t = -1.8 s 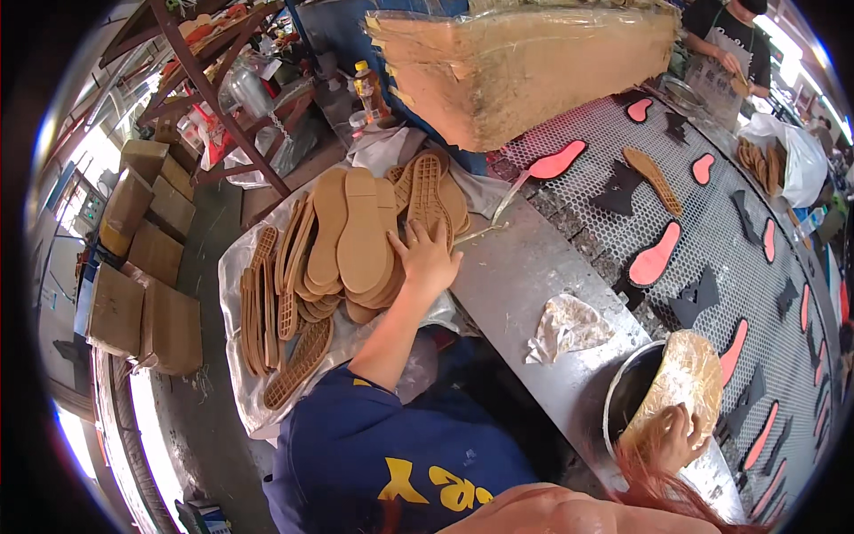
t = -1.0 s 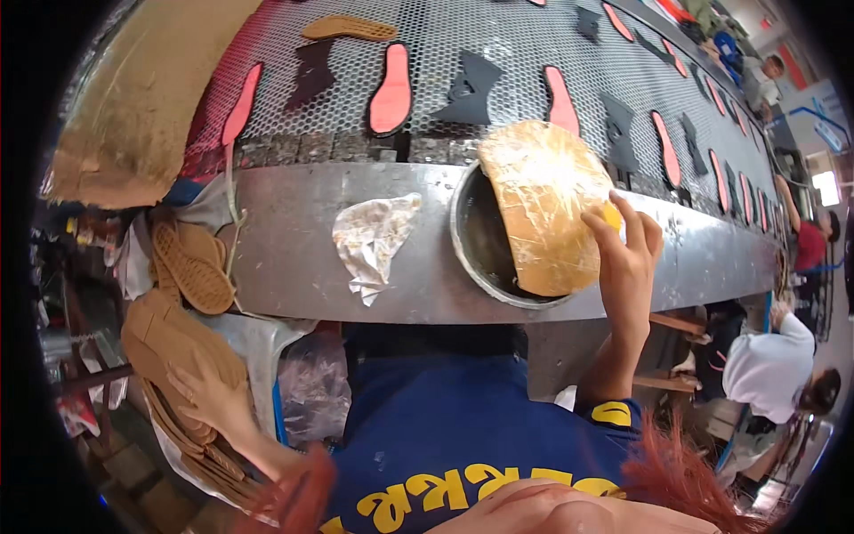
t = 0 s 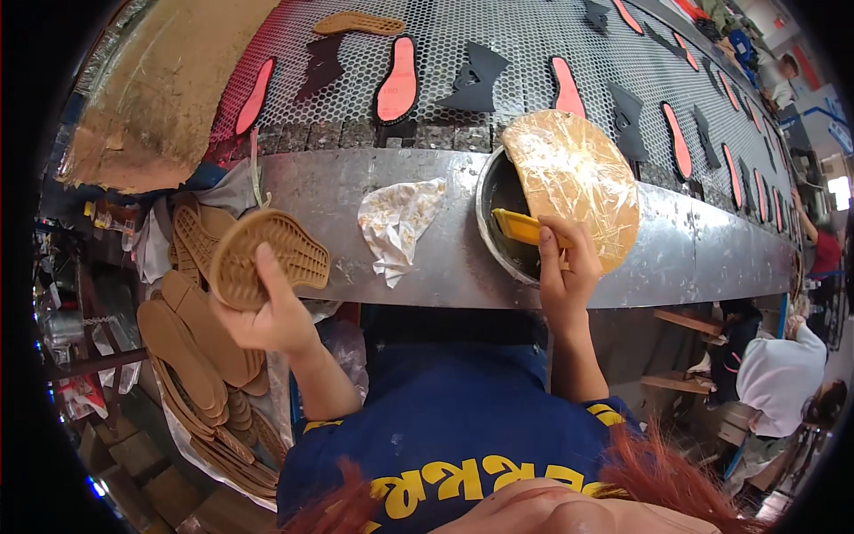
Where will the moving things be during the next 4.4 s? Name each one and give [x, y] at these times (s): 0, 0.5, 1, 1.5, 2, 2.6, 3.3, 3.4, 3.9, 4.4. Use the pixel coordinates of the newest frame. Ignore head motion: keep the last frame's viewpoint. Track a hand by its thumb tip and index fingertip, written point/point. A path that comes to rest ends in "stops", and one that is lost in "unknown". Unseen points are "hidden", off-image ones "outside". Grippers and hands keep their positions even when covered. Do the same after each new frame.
tan rubber shoe sole: [271, 256] [354, 195] [504, 257] [530, 270] [530, 272] [519, 251] [535, 253] [529, 251] [541, 257] [550, 277]
yellow glue brush: [528, 230] [566, 214] [569, 226] [583, 224] [570, 248] [556, 288] [562, 344] [561, 342] [558, 335] [563, 342]
left hand: [261, 246]/[234, 246] [346, 253]/[374, 221] [436, 296]/[486, 261] [467, 325]/[502, 275] [465, 326]/[500, 272] [458, 283]/[495, 241] [459, 255]/[515, 216] [454, 253]/[513, 217] [457, 244]/[522, 220] [478, 248]/[536, 244]
right hand: [544, 230]/[543, 222] [612, 226]/[593, 213] [599, 306]/[603, 257] [603, 294]/[606, 255] [603, 302]/[601, 268] [589, 331]/[583, 299] [601, 396]/[596, 354] [606, 396]/[598, 354] [634, 341]/[608, 327] [639, 314]/[614, 318]

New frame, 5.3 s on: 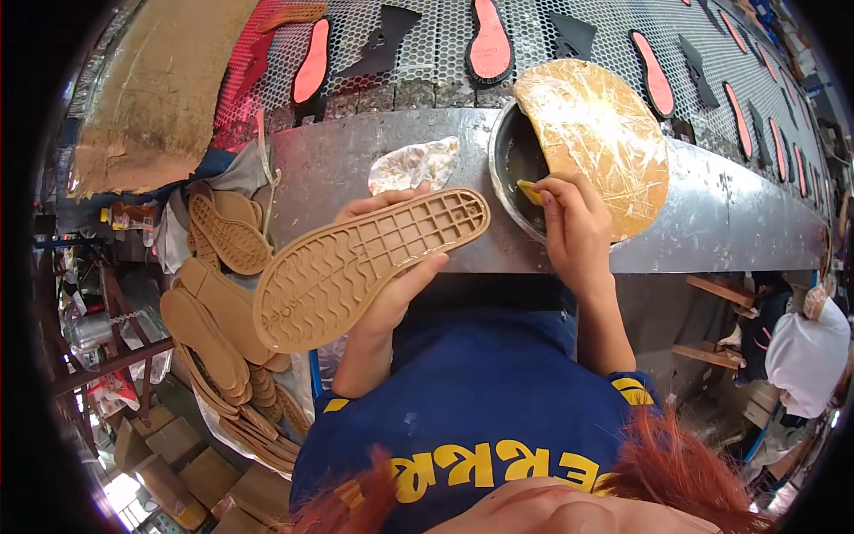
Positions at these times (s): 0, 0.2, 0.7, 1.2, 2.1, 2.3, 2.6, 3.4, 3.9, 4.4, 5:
tan rubber shoe sole: [370, 259] [375, 263] [386, 263] [398, 272] [422, 252] [429, 241] [423, 234] [424, 241] [402, 207] [414, 219] [433, 202]
yellow glue brush: [534, 192] [540, 198] [576, 185] [508, 219] [388, 292] [373, 293] [365, 298] [367, 325] [519, 191] [443, 217] [460, 251]
left hand: [442, 260]/[379, 196] [445, 259]/[388, 202] [447, 251]/[393, 204] [471, 265]/[404, 212] [484, 235]/[449, 182] [490, 235]/[477, 180] [448, 230]/[458, 187] [426, 244]/[445, 186] [434, 282]/[439, 188] [367, 256]/[444, 208] [389, 202]/[469, 172]
right hand: [555, 192]/[549, 184] [568, 201]/[559, 195] [630, 231]/[603, 210] [533, 289]/[530, 242] [421, 420]/[415, 347] [431, 442]/[406, 354] [434, 433]/[407, 355] [460, 431]/[433, 378] [535, 211]/[559, 161] [495, 242]/[480, 225] [496, 264]/[493, 248]

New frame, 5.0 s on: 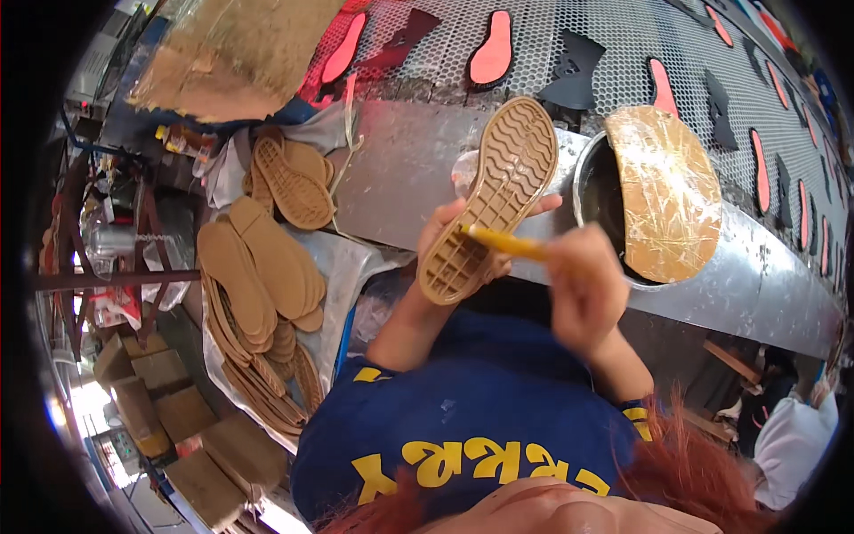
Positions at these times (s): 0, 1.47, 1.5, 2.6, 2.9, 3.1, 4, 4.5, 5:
tan rubber shoe sole: [492, 200] outside outside stops
tan rubber shoe sole: [292, 184] [292, 184] [292, 184] [271, 181] [282, 207] [302, 204] [533, 219] [587, 265] [585, 264]
yellow glue brush: [514, 244] [662, 233] [669, 233] [646, 219] [630, 220] [623, 227] [681, 224] [653, 227] [631, 274]
left hand: [458, 187]/[532, 180] outside outside [300, 208]/[291, 208] [262, 208]/[247, 198] [311, 200]/[257, 190] [468, 223]/[538, 201] [529, 290]/[591, 246] [521, 271]/[587, 243]
right hand: [542, 264]/[545, 247] [702, 250]/[705, 232] [705, 252]/[708, 235] [656, 234]/[662, 217] [637, 227]/[635, 211] [627, 230]/[621, 211] [701, 262]/[707, 246] [643, 273]/[670, 254] [643, 309]/[654, 292]

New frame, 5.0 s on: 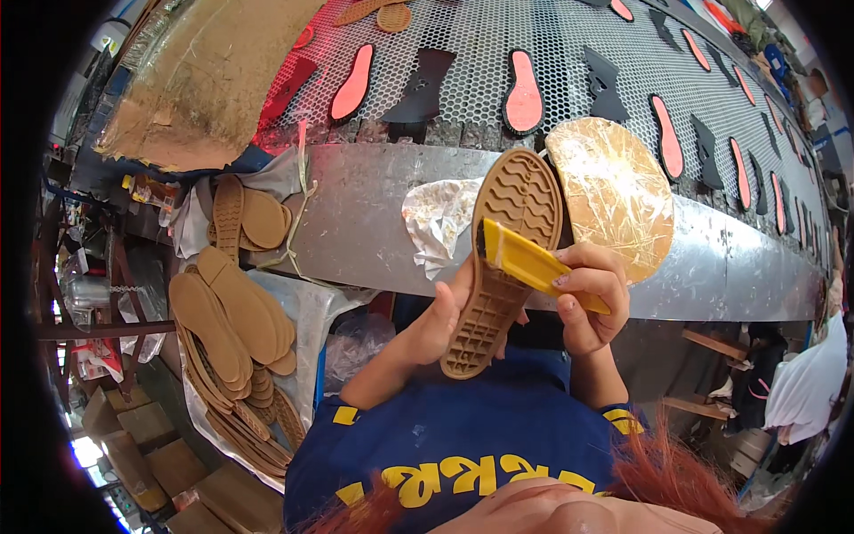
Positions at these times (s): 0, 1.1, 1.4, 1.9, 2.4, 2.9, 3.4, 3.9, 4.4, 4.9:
tan rubber shoe sole: [498, 264] [499, 240] [501, 252] [444, 214] [395, 256] [449, 274] [468, 283] [469, 271] [462, 257] [462, 267]
yellow glue brush: [536, 264] [534, 322] [531, 310] [607, 216] [562, 234] [584, 247] [544, 258] [463, 317] [449, 317] [472, 323]
left hand: [429, 277]/[500, 246] [423, 197]/[513, 193] [434, 201]/[511, 199] [408, 207]/[457, 188] [435, 244]/[372, 200] [495, 270]/[470, 216] [506, 272]/[474, 212] [535, 265]/[512, 194] [526, 264]/[518, 208] [508, 281]/[503, 202]
right hand: [555, 293]/[563, 276] [573, 322]/[564, 319] [565, 301]/[561, 308] [629, 225]/[632, 215] [574, 252]/[568, 242] [615, 279]/[614, 260] [548, 300]/[567, 273] [456, 396]/[483, 346] [460, 409]/[481, 360] [508, 397]/[526, 358]

